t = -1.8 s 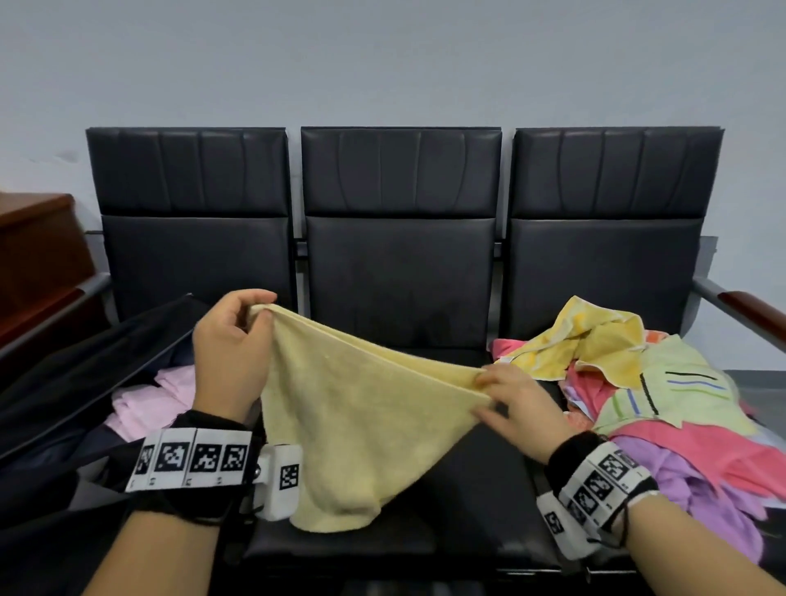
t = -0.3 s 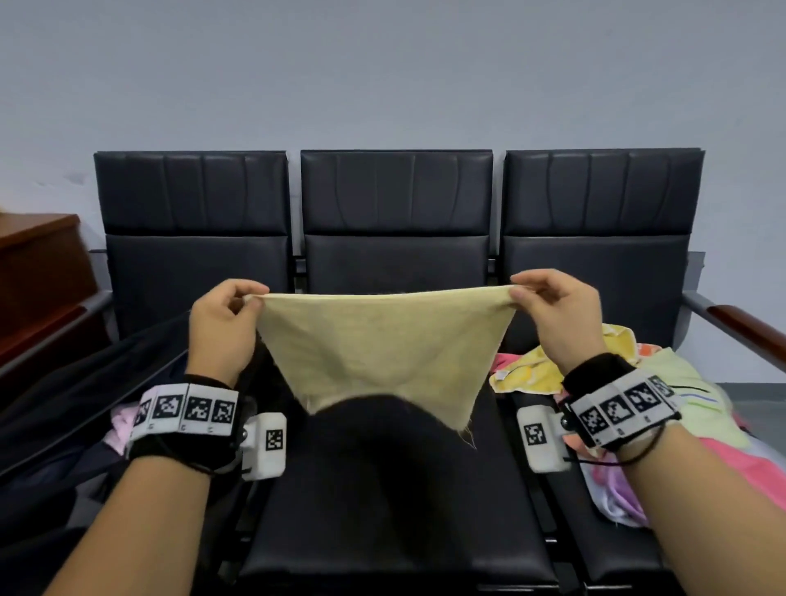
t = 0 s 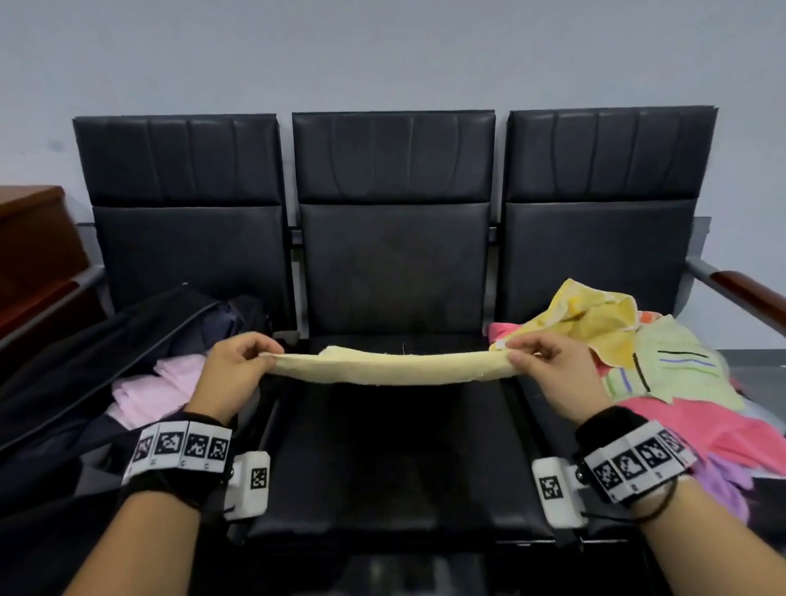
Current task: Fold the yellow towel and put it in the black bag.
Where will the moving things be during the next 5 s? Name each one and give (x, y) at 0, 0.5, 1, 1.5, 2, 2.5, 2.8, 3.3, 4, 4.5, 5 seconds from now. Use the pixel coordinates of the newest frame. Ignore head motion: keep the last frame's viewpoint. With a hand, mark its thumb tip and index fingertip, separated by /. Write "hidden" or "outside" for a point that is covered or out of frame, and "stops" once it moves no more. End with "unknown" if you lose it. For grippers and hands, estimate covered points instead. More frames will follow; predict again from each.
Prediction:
plain pale yellow towel: (391, 367) (402, 472) (403, 455) (406, 462) (434, 461) (385, 461) (389, 460) (381, 460) (387, 451) (391, 447) (404, 467)
left hand: (270, 361)/(282, 355) (288, 451)/(301, 446) (313, 406)/(323, 400) (312, 461)/(321, 456) (339, 458)/(351, 452) (351, 446)/(356, 446) (369, 470)/(371, 443) (333, 474)/(349, 445) (362, 476)/(371, 473) (357, 481)/(360, 472) (367, 455)/(361, 460)
right hand: (510, 356)/(507, 346) (505, 429)/(503, 421) (489, 399)/(487, 390) (487, 460)/(500, 462) (504, 441)/(499, 439) (384, 445)/(384, 425) (414, 469)/(404, 451) (415, 508)/(399, 493) (425, 475)/(411, 457) (423, 463)/(423, 462) (436, 447)/(443, 448)

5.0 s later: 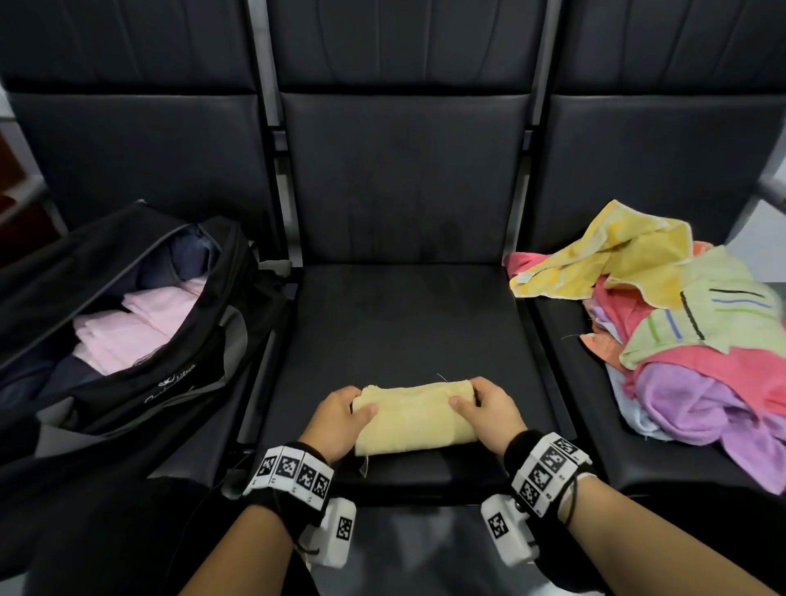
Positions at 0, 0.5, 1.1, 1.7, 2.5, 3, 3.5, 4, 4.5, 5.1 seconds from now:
plain pale yellow towel: (415, 418) (411, 427) (419, 422) (270, 348) (59, 356) (60, 380) (52, 369) (52, 379) stops
left hand: (373, 405)/(367, 411) (368, 407)/(358, 402) (416, 438)/(418, 368) (271, 332)/(267, 315) (65, 371)/(68, 358) (62, 393)/(51, 398) (56, 368)/(19, 363) (338, 305)/(347, 294) (570, 310)/(580, 300) (593, 300)/(603, 286)
right hand: (452, 396)/(459, 398) (441, 409)/(448, 403) (427, 410)/(431, 392) (295, 382)/(297, 343) (90, 362)/(98, 339) (84, 383)/(72, 364) (103, 388)/(88, 372) (432, 311)/(420, 297) (683, 340)/(669, 314) (659, 287)/(643, 280)

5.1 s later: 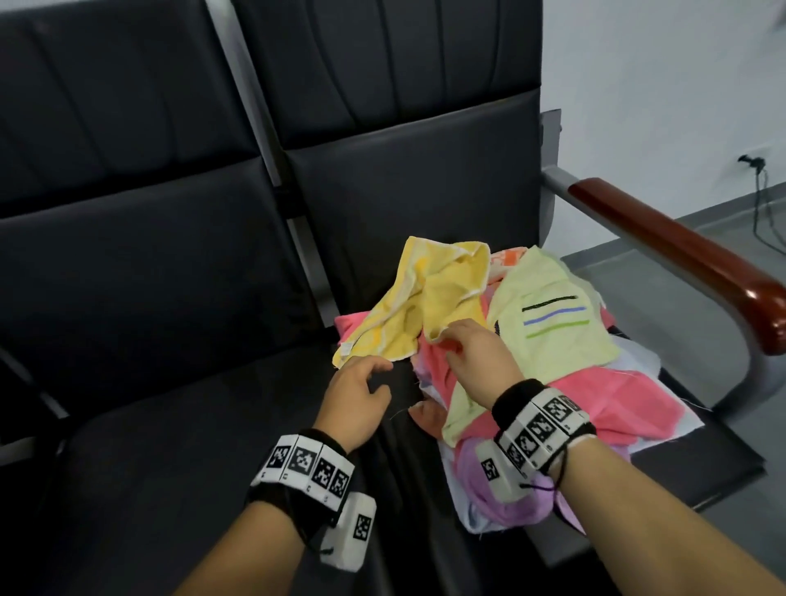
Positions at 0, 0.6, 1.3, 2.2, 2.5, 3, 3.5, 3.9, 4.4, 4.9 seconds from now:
bright yellow patterned towel: (424, 299) (400, 376) (313, 456) outside outside outside outside outside outside outside
left hand: (385, 386)/(394, 365) (408, 434)/(408, 421) (213, 421)/(239, 435) outside outside outside outside outside outside outside
right hand: (451, 346)/(438, 338) (416, 429)/(385, 417) (328, 544)/(324, 473) outside outside outside outside outside outside outside

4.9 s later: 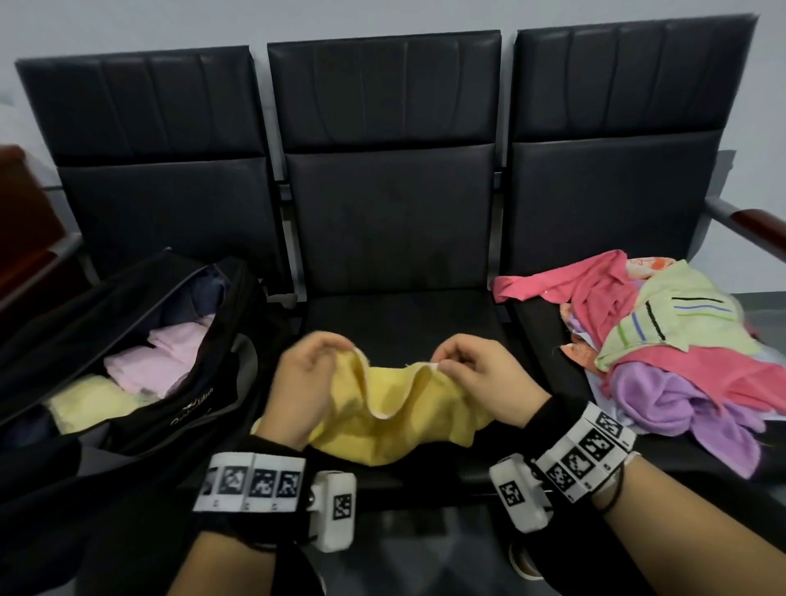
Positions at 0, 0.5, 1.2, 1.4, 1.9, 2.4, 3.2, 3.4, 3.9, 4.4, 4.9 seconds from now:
bright yellow patterned towel: (391, 409) (409, 437) (416, 396) (413, 381) (432, 382) (429, 419) (424, 420) (408, 402) (374, 381) (392, 333) (407, 388)
left hand: (326, 358)/(349, 347) (422, 395)/(423, 397) (352, 341)/(355, 346) (329, 317)/(332, 319) (396, 312)/(407, 305) (431, 362)/(437, 349) (414, 363)/(427, 352) (368, 333)/(379, 322) (272, 297)/(283, 280) (212, 267)/(224, 245) (265, 272)/(277, 264)
right hand: (439, 365)/(434, 366) (426, 390)/(420, 381) (507, 374)/(500, 372) (518, 368)/(514, 370) (489, 349)/(476, 347) (438, 370)/(436, 372) (429, 382)/(432, 384) (452, 422)/(473, 421) (491, 382)/(501, 378) (541, 238)/(536, 232) (530, 247)/(526, 249)

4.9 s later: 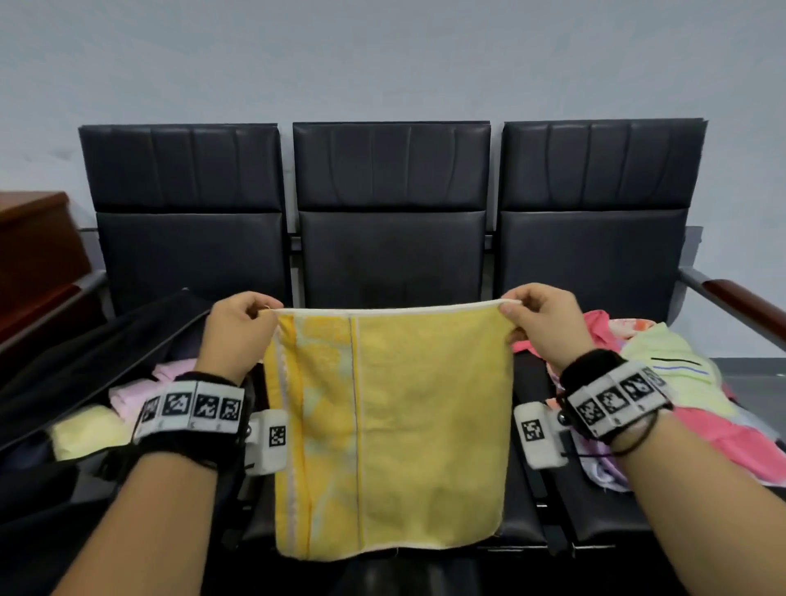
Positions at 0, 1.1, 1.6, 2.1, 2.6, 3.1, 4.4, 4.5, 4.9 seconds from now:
bright yellow patterned towel: (391, 428) (398, 481) (395, 469) (400, 474) (408, 465) (381, 467) (379, 455) (379, 457) (387, 456)
left hand: (272, 316)/(284, 309) (291, 461)/(299, 456) (303, 420)/(307, 410) (312, 468)/(316, 465) (333, 447)/(341, 439) (354, 466)/(345, 443) (360, 488)/(372, 475) (362, 487)/(371, 483) (356, 486)/(356, 476)
right hand: (505, 306)/(501, 307) (495, 438)/(496, 442) (476, 410)/(480, 406) (477, 459)/(490, 465) (466, 436)/(458, 418) (385, 457)/(384, 435) (411, 489)/(397, 476) (412, 507)/(392, 480) (423, 478)/(422, 467)

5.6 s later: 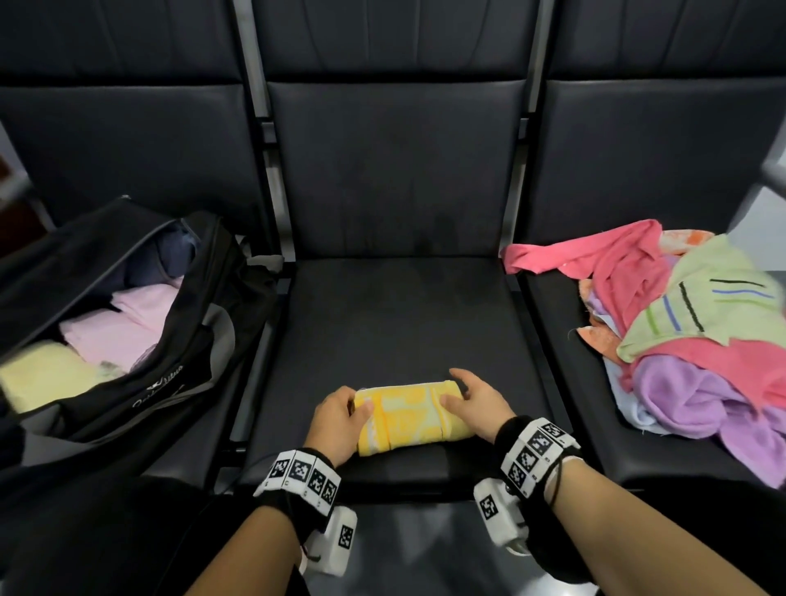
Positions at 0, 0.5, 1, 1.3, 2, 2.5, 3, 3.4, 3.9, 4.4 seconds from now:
bright yellow patterned towel: (411, 417) (409, 427) (306, 394) (157, 351) outside outside outside outside outside outside
black duffel bag: (113, 334) (113, 334) (113, 334) (113, 334) (120, 364) (154, 360) (84, 347) (32, 340) (52, 335) (47, 362)
left hand: (366, 399)/(360, 406) (361, 418)/(349, 399) (342, 398)/(343, 353) (202, 340)/(204, 313) outside outside outside outside outside outside
right hand: (441, 396)/(446, 374) (436, 403)/(444, 396) (317, 368)/(299, 346) (183, 316)/(203, 257) (8, 314)/(27, 288) (15, 382)/(2, 369) outside/(22, 373) outside (27, 441)/outside (86, 343)/(75, 306)

